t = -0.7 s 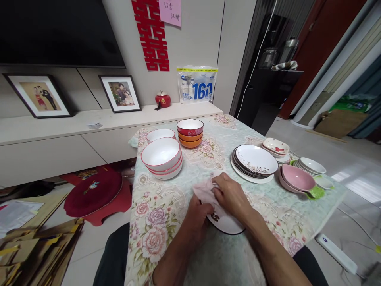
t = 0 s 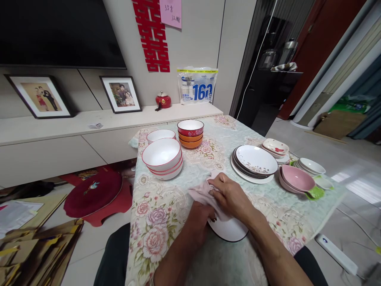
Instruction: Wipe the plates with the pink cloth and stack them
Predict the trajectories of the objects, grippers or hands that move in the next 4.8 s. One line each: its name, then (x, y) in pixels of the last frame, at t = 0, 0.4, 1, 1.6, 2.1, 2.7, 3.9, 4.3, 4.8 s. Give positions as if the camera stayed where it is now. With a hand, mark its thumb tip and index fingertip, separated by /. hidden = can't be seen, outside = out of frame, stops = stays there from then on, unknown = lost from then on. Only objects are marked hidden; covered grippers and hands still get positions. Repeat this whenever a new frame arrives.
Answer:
white floral plate with dark rim: (227, 216) (223, 203) (228, 209) (219, 201) (229, 218) (221, 200) (225, 207) stops
pink cloth: (208, 196) (226, 193) (205, 200) (227, 194) (207, 199) (225, 190) (207, 203) (218, 190) (232, 201)
left hand: (215, 218)/(214, 207) (214, 210)/(215, 184) (219, 219)/(220, 200) (217, 213)/(214, 185) (221, 222)/(222, 201) (218, 216)/(215, 186) (218, 222)/(221, 201) (219, 222)/(222, 196) (217, 212)/(215, 185)
right hand: (214, 190)/(208, 188) (232, 183)/(233, 186) (215, 190)/(205, 189) (233, 182)/(234, 187) (217, 189)/(208, 186) (234, 180)/(233, 180) (213, 201)/(208, 200) (223, 186)/(220, 186) (233, 187)/(230, 186)

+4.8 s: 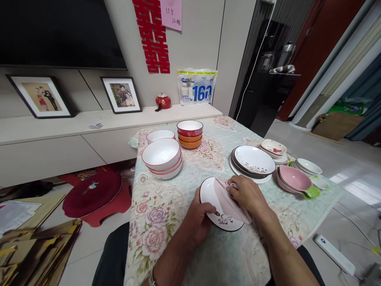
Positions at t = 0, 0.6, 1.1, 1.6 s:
white floral plate with dark rim: (222, 204) (227, 214) (221, 203) (226, 216)
pink cloth: (230, 200) (215, 195) (224, 190) (210, 196)
left hand: (215, 211)/(214, 184) (214, 218)/(220, 192) (216, 217)/(216, 186) (217, 222)/(221, 199)
right hand: (231, 187)/(228, 186) (217, 187)/(214, 186) (230, 181)/(229, 184) (216, 187)/(208, 184)

